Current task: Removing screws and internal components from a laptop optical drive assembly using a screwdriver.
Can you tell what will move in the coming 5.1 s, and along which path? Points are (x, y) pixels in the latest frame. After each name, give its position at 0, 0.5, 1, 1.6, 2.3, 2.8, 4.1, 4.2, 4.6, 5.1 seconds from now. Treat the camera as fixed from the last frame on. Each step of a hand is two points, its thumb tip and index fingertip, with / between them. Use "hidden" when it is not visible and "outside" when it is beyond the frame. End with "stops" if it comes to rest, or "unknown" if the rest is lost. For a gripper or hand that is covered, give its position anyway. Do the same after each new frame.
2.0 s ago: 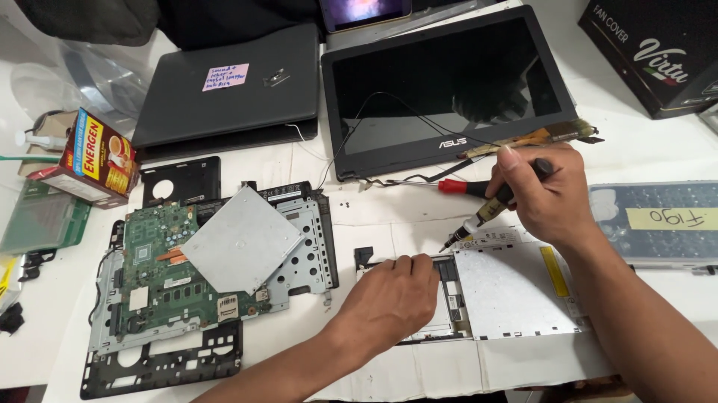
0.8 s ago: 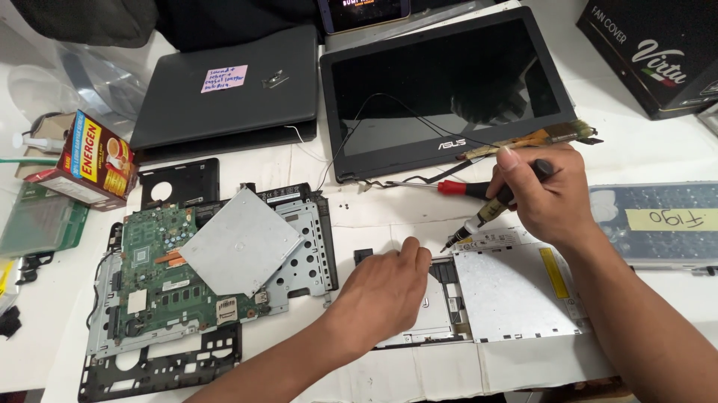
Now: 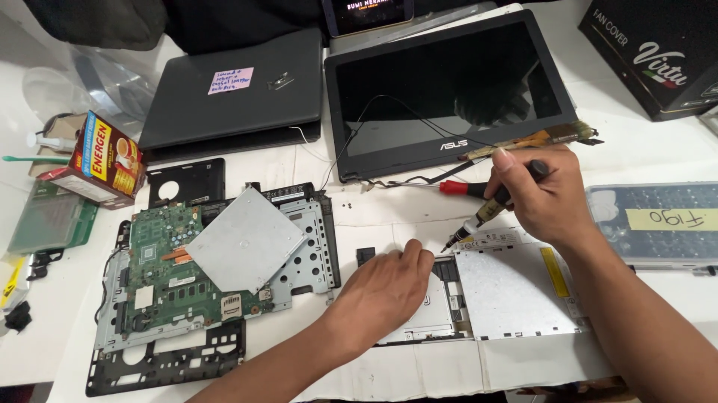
black precision screwdriver: (496, 205) (496, 205) (496, 204) (497, 201) (504, 197) (502, 199) (448, 239) (448, 239) (454, 236) (474, 228)
left hand: (401, 268)/(412, 279) (405, 270)/(412, 277) (412, 268)/(410, 271) (386, 253)/(404, 253) (395, 208)/(402, 206) (392, 226)/(387, 225) (412, 351)/(389, 267) (412, 351)/(388, 265) (412, 352)/(388, 268) (402, 366)/(373, 256)
right hand: (495, 155)/(487, 197) (494, 155)/(485, 198) (494, 155)/(485, 197) (504, 151)/(489, 192) (512, 149)/(494, 190) (509, 151)/(491, 192) (446, 210)/(452, 233) (447, 208)/(453, 232) (456, 202)/(458, 228) (487, 187)/(477, 219)

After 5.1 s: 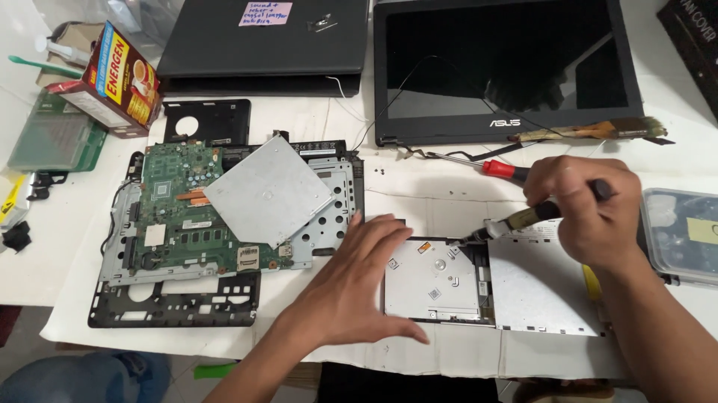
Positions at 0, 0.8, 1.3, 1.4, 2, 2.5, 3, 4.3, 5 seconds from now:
black precision screwdriver: (534, 214) (505, 216) (441, 205) (442, 205) (445, 207) (534, 202) (547, 253) (544, 244) (536, 239)
left hand: (428, 343)/(408, 227) (405, 341)/(390, 239) (404, 341)/(389, 238) (404, 341)/(388, 239) (406, 342)/(389, 239) (406, 336)/(387, 240) (406, 333)/(388, 242) (418, 320)/(415, 250) (420, 320)/(417, 258)
right hand: (566, 170)/(536, 204) (505, 171)/(497, 210) (439, 171)/(434, 198) (440, 169)/(432, 197) (446, 173)/(447, 202) (495, 183)/(506, 222) (458, 325)/(449, 235) (454, 322)/(443, 251) (449, 324)/(437, 256)

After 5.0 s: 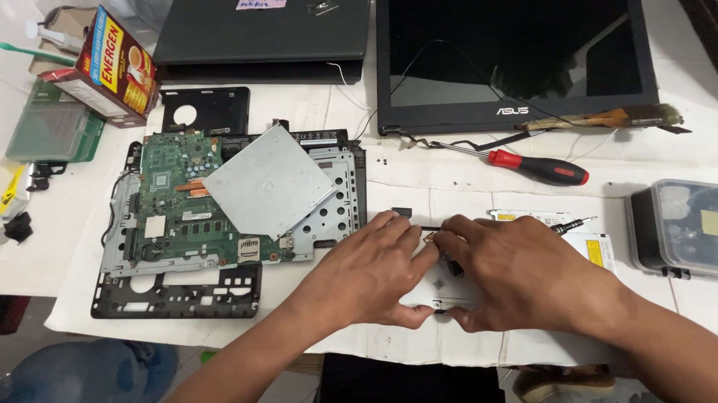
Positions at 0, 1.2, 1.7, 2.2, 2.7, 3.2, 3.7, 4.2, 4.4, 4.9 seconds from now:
black precision screwdriver: (547, 232) (555, 290) (586, 306) (525, 347) (521, 366) (527, 392) (525, 394) (578, 350) stops
left hand: (426, 313)/(424, 250) (424, 315)/(439, 277) (428, 316)/(436, 279) (426, 320)/(439, 280) (433, 319)/(437, 283) (436, 316)/(435, 286) (438, 316)/(433, 277) (474, 318)/(493, 258) (472, 318)/(490, 259) (477, 320)/(479, 271)
right hand: (456, 317)/(444, 248) (461, 314)/(467, 291) (498, 317)/(479, 280) (496, 335)/(476, 294) (468, 361)/(471, 305) (468, 376)/(467, 327) (466, 372)/(473, 333) (525, 347)/(556, 288) (525, 340)/(559, 288) (525, 340)/(557, 289)

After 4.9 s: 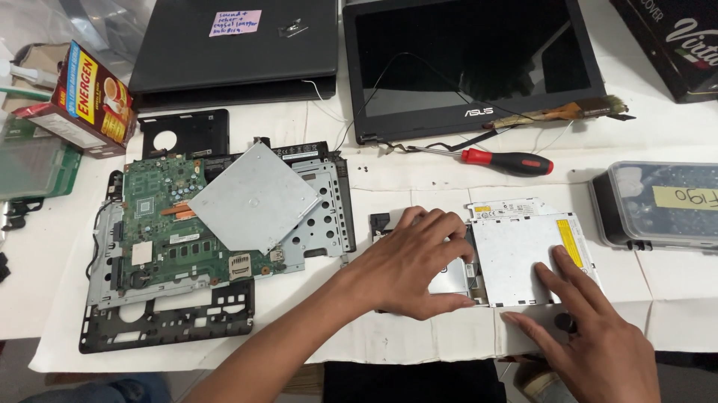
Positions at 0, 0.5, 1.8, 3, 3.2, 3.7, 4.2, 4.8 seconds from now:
black precision screwdriver: (567, 324) (559, 311) (523, 294) (602, 327) (586, 326) (555, 184) (517, 163) (520, 167)
left hand: (467, 307)/(465, 261) (469, 315)/(463, 265) (471, 323)/(469, 267) (421, 312)/(423, 303) (424, 309)/(425, 309) (425, 304)/(421, 305) (410, 305)/(421, 289) (393, 301)/(417, 295)
right hand: (515, 323)/(538, 271) (513, 319)/(539, 268) (479, 294)/(469, 296) (590, 273)/(543, 285) (572, 267)/(533, 284) (563, 100)/(539, 140) (537, 94)/(501, 132) (537, 100)/(502, 138)

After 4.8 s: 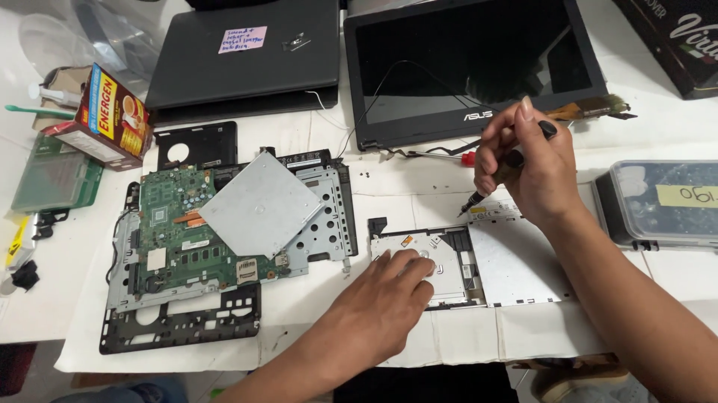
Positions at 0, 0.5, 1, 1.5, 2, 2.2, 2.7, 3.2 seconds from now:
black precision screwdriver: (507, 169) (508, 167) (511, 165) (510, 167) (528, 157) (535, 154) (534, 157) (563, 154)
left hand: (391, 303)/(414, 297) (413, 301)/(417, 291) (410, 298)/(421, 288) (412, 301)/(418, 289) (388, 203)/(405, 208) (402, 198)/(411, 196) (414, 185)/(413, 190) (432, 302)/(418, 231)
right hand: (520, 103)/(490, 141) (527, 101)/(492, 138) (532, 100)/(495, 136) (531, 99)/(493, 139) (579, 79)/(522, 116) (588, 80)/(523, 110) (580, 82)/(517, 114) (621, 72)/(558, 109)

